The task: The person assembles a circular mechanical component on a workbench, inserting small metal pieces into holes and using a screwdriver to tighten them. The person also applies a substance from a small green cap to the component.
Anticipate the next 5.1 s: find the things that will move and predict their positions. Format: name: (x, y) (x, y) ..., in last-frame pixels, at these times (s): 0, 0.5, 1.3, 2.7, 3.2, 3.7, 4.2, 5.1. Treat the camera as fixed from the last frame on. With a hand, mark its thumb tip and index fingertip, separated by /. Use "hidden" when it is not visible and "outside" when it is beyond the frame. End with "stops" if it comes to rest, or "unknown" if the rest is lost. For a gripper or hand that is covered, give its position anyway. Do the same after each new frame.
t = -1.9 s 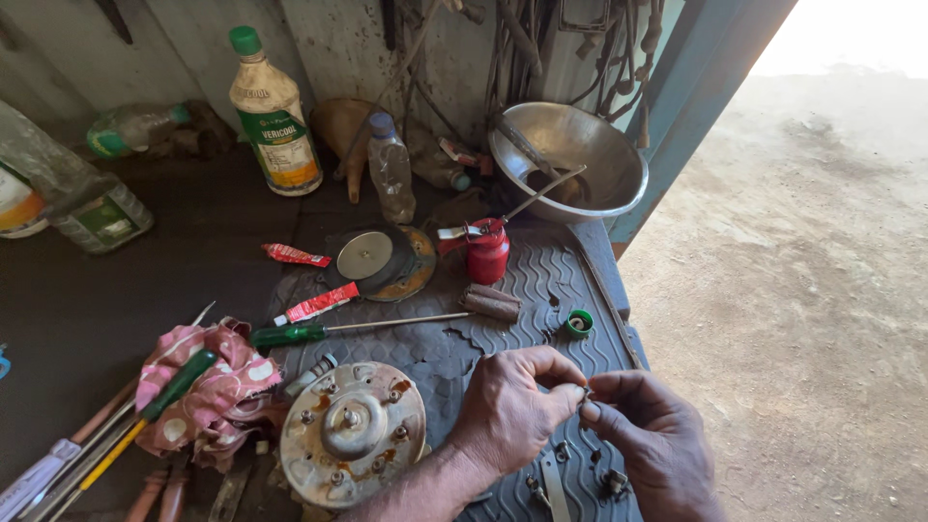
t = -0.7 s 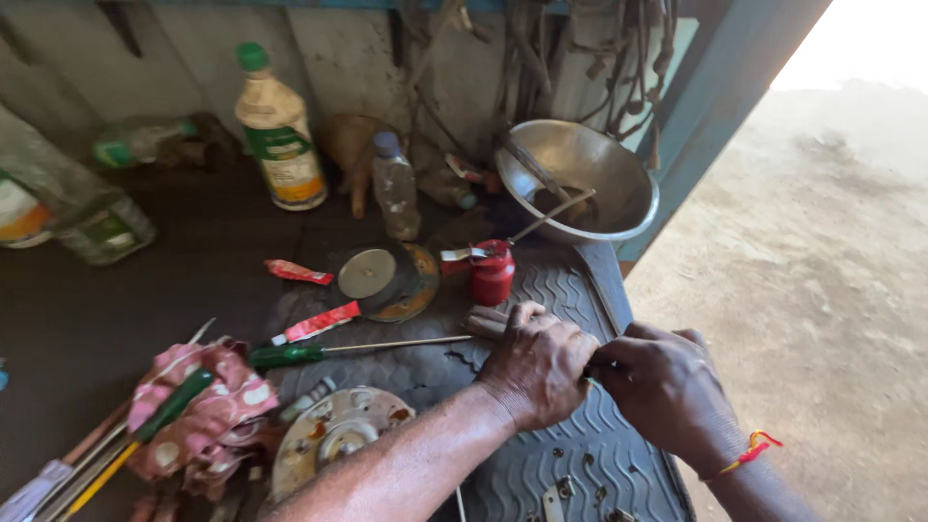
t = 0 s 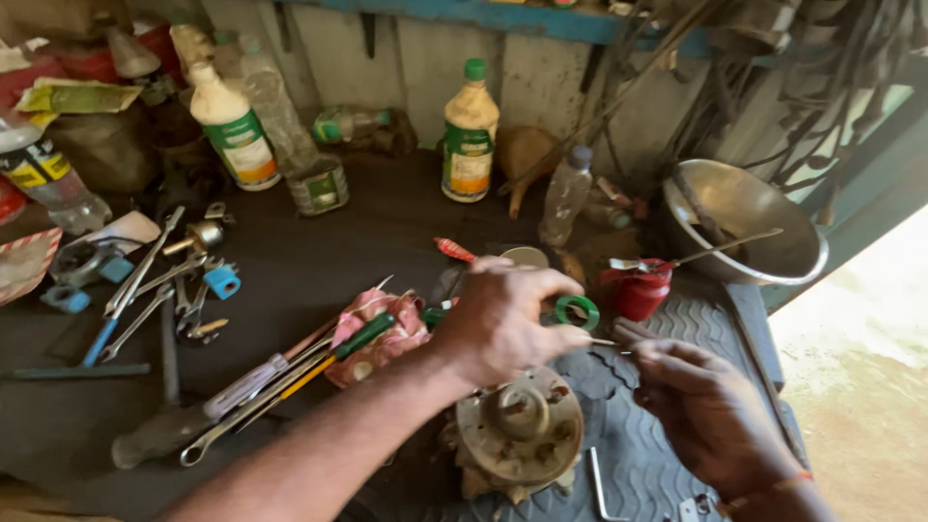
small green cap: (576, 312) (439, 327) (424, 335) (696, 455) (682, 449) hidden hidden hidden
left hand: (585, 343)/(575, 303) (450, 351)/(450, 323) (436, 362)/(437, 327) (698, 483)/(689, 441) (685, 469)/(675, 434) (745, 517)/(746, 502) (727, 495)/(734, 490) (787, 513)/(781, 520)
right hand: (650, 355)/(640, 352) (533, 365)/(543, 369) (520, 368)/(537, 363) (744, 520)/(745, 507) outside outside outside outside

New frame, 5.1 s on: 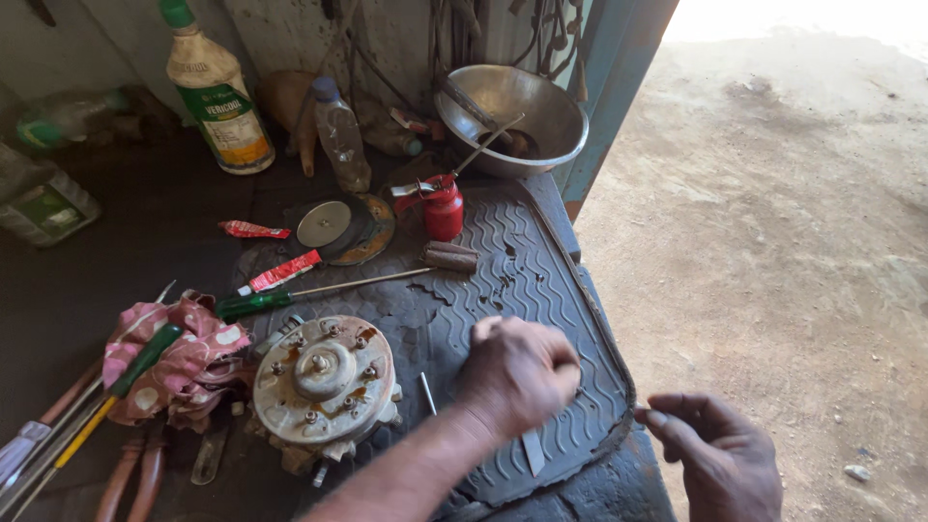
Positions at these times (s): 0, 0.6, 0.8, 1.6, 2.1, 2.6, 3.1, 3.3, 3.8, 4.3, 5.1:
small green cap: hidden hidden hidden hidden (485, 349) (505, 355) (513, 357) (484, 361) (199, 398) (152, 415) (196, 352)
small metal screw: (637, 412) (562, 368) (554, 372) (544, 376) (560, 343) (506, 365) (527, 341) (535, 333) (341, 370) hidden hidden
left hand: (568, 369)/(568, 376) (551, 362)/(554, 358) (541, 367)/(543, 362) (529, 374)/(535, 370) (495, 370)/(472, 305) (500, 365)/(500, 291) (520, 379)/(474, 283) (498, 379)/(420, 281) (219, 416)/(52, 336) (148, 437)/(5, 361) (181, 375)/(62, 284)
right hand: (652, 414)/(651, 400) (580, 382)/(579, 362) (577, 380)/(575, 361) (556, 379)/(557, 364) (573, 356)/(568, 343) (511, 367)/(511, 352) (548, 345)/(540, 341) (553, 327)/(536, 323) (354, 374)/(354, 372) (260, 398)/(268, 382) (239, 408)/(247, 398)

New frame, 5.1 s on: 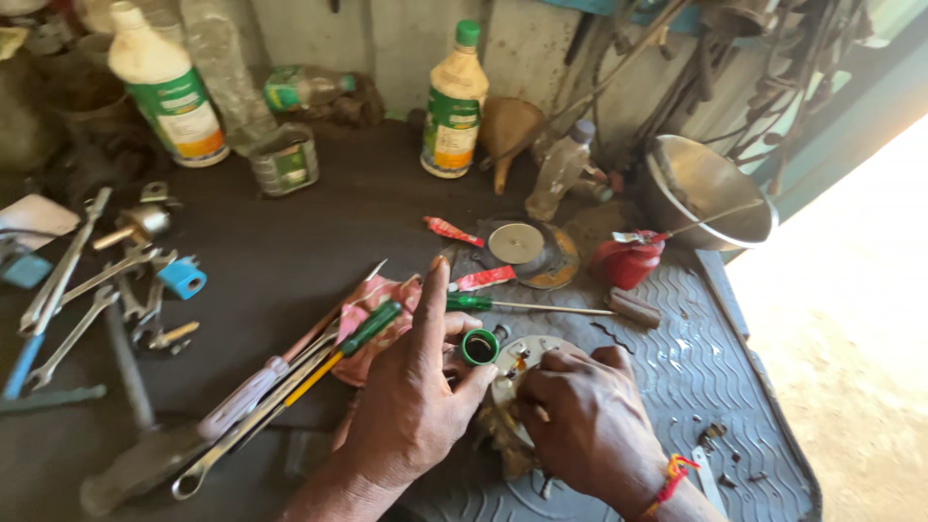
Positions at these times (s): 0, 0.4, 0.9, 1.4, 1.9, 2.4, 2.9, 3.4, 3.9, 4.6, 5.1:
small green cap: (480, 347) (554, 303) (733, 338) (706, 335) stops
metal Allen key: (644, 439) (644, 439) (644, 439) (644, 439) (644, 439) (689, 473) (536, 383) (483, 376) (470, 361) (492, 373) (499, 400)
left hand: (490, 367)/(433, 262) (566, 322)/(555, 210) (744, 346)/(769, 292) (754, 325)/(775, 260) (533, 400)/(526, 382) (529, 416)/(522, 397) (525, 415)/(525, 396) (521, 420)/(521, 401) (524, 420)/(524, 401) (537, 427)/(540, 407) (540, 432)/(533, 410)
right hand: (518, 411)/(521, 403) (529, 430)/(540, 407) (739, 468)/(747, 456) (684, 510)/(689, 493) (620, 476)/(634, 462) (723, 519)/(716, 500) (585, 425)/(594, 415) (567, 410)/(560, 392) (561, 411)/(547, 390) (581, 418)/(573, 400) (572, 421)/(561, 412)

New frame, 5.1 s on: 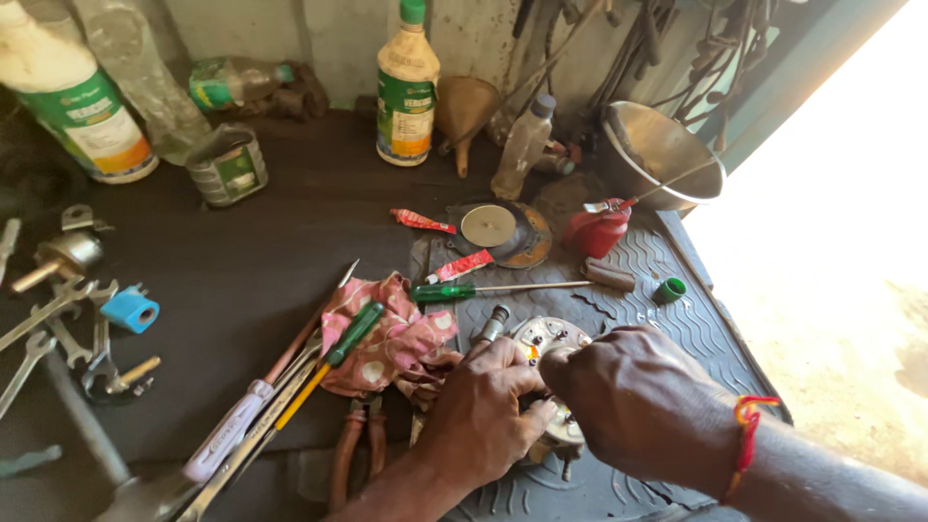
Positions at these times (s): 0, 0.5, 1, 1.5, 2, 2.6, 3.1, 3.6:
left hand: (552, 410)/(541, 390) (541, 406)/(532, 388) (557, 401)/(536, 375) (577, 359)/(566, 329) (616, 380)/(606, 356) (581, 325)/(583, 335) (606, 394)/(614, 384) (602, 358)/(588, 377)
right hand: (583, 395)/(571, 388) (571, 410)/(550, 392) (530, 340)/(547, 365) (630, 424)/(631, 412) (633, 439)/(638, 420) (632, 427)/(645, 394) (626, 433)/(639, 401) (616, 432)/(631, 398)

